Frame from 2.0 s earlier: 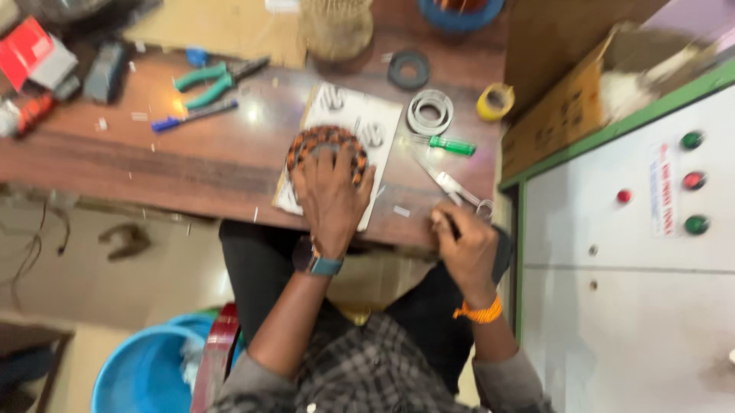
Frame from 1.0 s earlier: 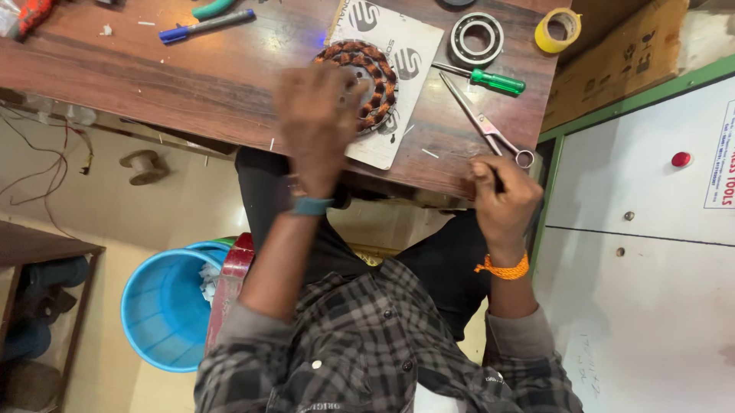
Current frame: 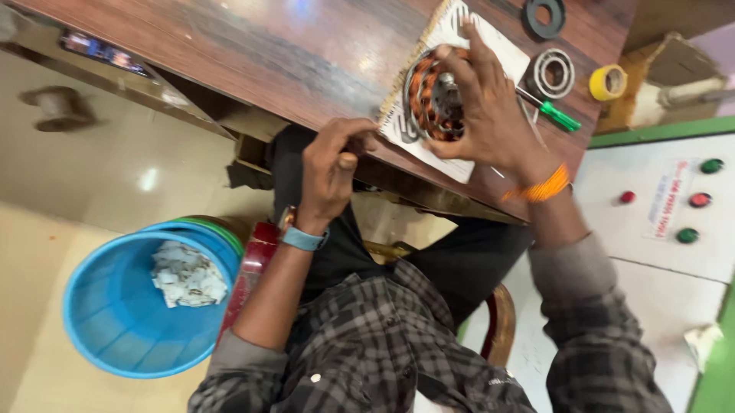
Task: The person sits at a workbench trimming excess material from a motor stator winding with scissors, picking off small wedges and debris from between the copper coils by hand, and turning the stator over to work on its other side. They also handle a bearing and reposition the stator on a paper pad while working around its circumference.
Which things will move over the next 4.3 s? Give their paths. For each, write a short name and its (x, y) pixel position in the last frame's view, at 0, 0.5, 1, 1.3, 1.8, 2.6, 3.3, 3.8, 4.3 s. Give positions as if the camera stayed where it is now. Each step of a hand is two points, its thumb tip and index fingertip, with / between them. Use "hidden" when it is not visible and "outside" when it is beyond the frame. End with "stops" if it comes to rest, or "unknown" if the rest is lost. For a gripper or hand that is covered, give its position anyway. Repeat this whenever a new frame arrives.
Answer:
copper-wound motor stator: (446, 96) (460, 107) (456, 113) (464, 102) stops
left hand: (352, 154)/(374, 122) (416, 154)/(403, 87) (418, 167)/(502, 89) (453, 162)/(496, 62) (423, 23)/(428, 24) (424, 92)/(422, 86) (463, 96)/(456, 94) unknown
right hand: (423, 147)/(441, 46) (520, 127)/(569, 79) (565, 211)/(563, 206) (542, 199)/(541, 195) (535, 198)/(536, 194) (536, 193)/(537, 189) (539, 198)/(538, 195) (540, 187)/(538, 182) (504, 135)/(500, 126)

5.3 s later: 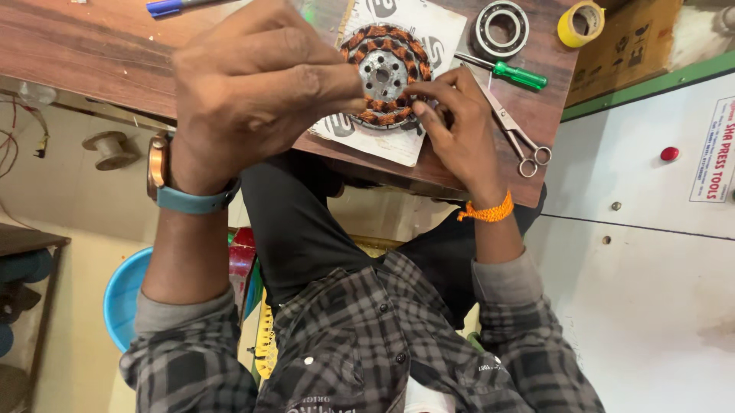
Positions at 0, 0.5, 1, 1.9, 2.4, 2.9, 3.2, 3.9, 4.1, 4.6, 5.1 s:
copper-wound motor stator: (384, 76) (384, 76) (384, 76) (381, 72) (382, 76) (382, 76) (382, 76) (394, 53) (387, 49) stops
left hand: (362, 95)/(348, 78) (318, 70)/(294, 59) (207, 165)/(267, 105) (433, 129)/(440, 57) (350, 55)/outside (273, 114)/(247, 87) (383, 154)/(326, 59) (359, 109)/(353, 7) (390, 172)/(362, 102) (384, 183)/(384, 147) (373, 201)/(367, 189)
right hand: (416, 106)/(412, 91) (417, 111)/(418, 98) (460, 95)/(455, 98) (463, 95)/(460, 108) (474, 95)/(467, 104) (576, 110)/(565, 115) (596, 136)/(582, 124) (538, 151)/(527, 150) (472, 156)/(467, 155) (392, 170)/(389, 159) (385, 202)/(385, 193)

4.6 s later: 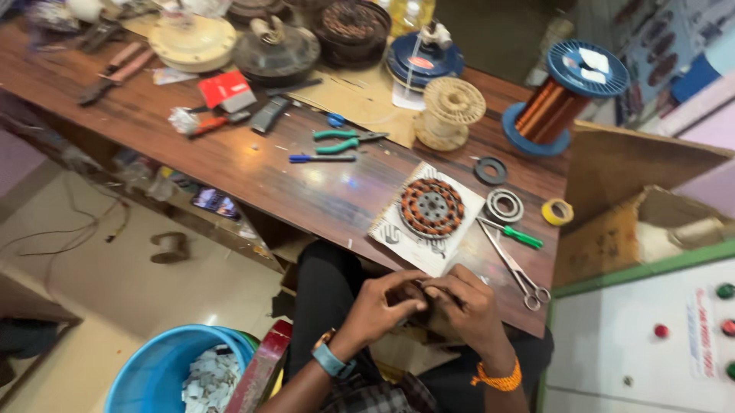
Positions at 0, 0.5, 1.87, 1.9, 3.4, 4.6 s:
left hand: (421, 303)/(424, 275) (412, 314)/(410, 302) (382, 250)/(364, 214) (397, 257)/(373, 207) (446, 310)/(448, 278) (405, 239)/(404, 230)
right hand: (430, 292)/(429, 282) (422, 318)/(422, 310) (551, 295)/(539, 295) (558, 294)/(544, 293) (454, 316)/(455, 309) (501, 233)/(502, 216)

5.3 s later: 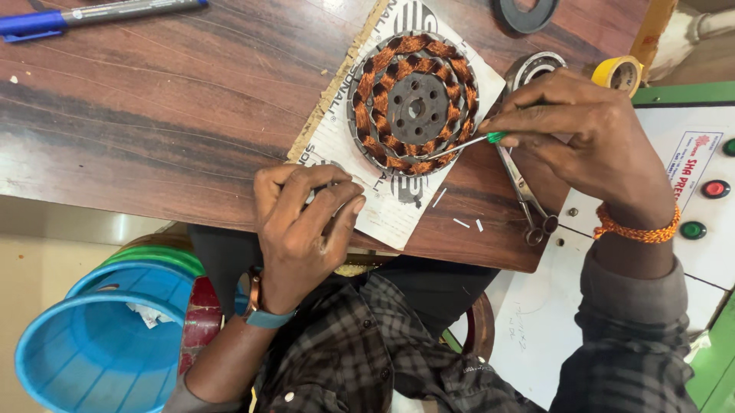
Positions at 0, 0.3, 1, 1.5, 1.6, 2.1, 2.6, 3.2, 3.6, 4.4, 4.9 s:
copper-wound motor stator: (415, 104) (415, 104) (415, 104) (415, 104) (415, 104) (415, 104) (409, 102) (412, 113) (415, 116) (417, 126) (417, 126)
green-handled screwdriver: (491, 138) (480, 141) (468, 173) (529, 148) (533, 149) (544, 147) (553, 145) (544, 145) (540, 146) (524, 156) (524, 156)
left hand: (360, 198)/(353, 186) (363, 195)/(357, 185) (367, 189)/(362, 182) (416, 189)/(408, 153) (415, 182)/(409, 156) (415, 178)/(414, 153) (418, 174)/(415, 164) (409, 182)/(411, 160) (413, 181)/(409, 164) (376, 282)/(367, 275) (266, 286)/(270, 278)
right hand: (504, 144)/(491, 122) (486, 151)/(472, 129) (478, 180)/(470, 168) (533, 152)/(537, 142) (537, 152)/(542, 140) (545, 151)/(547, 139) (555, 148)/(557, 133) (547, 146)/(547, 133) (541, 148)/(545, 134) (476, 261)/(466, 238) (344, 282)/(350, 266)

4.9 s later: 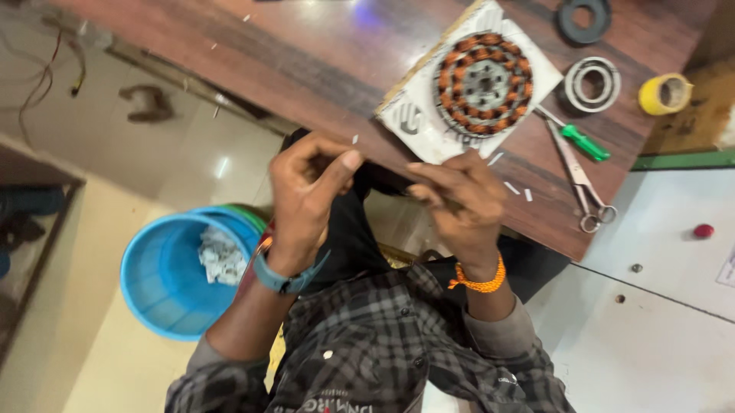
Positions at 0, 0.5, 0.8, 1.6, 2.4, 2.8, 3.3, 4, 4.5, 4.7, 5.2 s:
copper-wound motor stator: (483, 85) (483, 85) (483, 85) (483, 85) (487, 87) (485, 86) (495, 58) (513, 43) (501, 79) (512, 82) (495, 73)
left hand: (355, 155)/(357, 157) (397, 195)/(394, 196) (398, 198)/(397, 203) (424, 221)/(420, 226) (472, 160)/(477, 53) (483, 156)/(481, 52) (484, 120)/(496, 8) (509, 79)/(512, 4) (474, 83)/outside (478, 87)/outside (475, 81)/outside
right hand: (407, 187)/(416, 166) (406, 208)/(413, 176) (407, 210)/(418, 188) (438, 230)/(446, 214) (584, 246)/(581, 239) (592, 261)/(587, 255) (614, 265)/(597, 254) (618, 155)/(602, 146) (635, 135)/(601, 134) (629, 101)/(595, 104) (593, 68)/(571, 73)

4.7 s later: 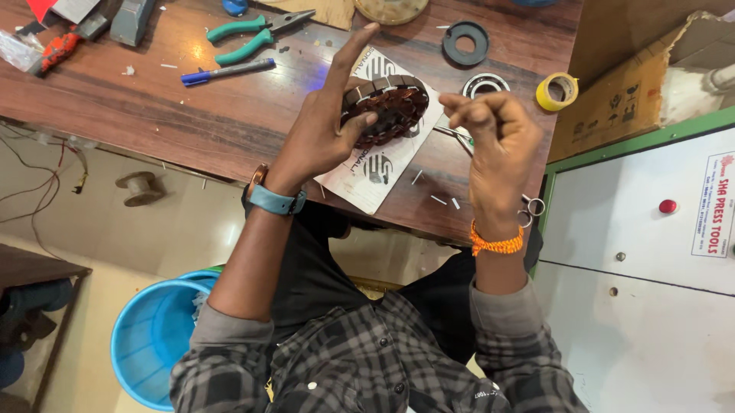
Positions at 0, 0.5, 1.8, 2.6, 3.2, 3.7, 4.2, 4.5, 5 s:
copper-wound motor stator: (385, 110) (377, 105) (378, 107) (383, 112) (371, 107) (365, 105) (363, 102) (369, 106) (373, 108)
left hand: (367, 120)/(362, 29) (369, 115)/(356, 27) (368, 125)/(357, 36) (372, 135)/(356, 66) (362, 123)/(324, 46) (361, 119)/(310, 38) (361, 116)/(307, 39) (363, 122)/(315, 45) (368, 123)/(324, 47)
right hand: (479, 106)/(466, 114) (457, 84)/(446, 92) (524, 190)/(505, 209) (509, 368)/(543, 360) (524, 174)/(524, 186) (395, 120)/(402, 123) (391, 117)/(396, 129) (397, 120)/(402, 131) (398, 125)/(405, 131)

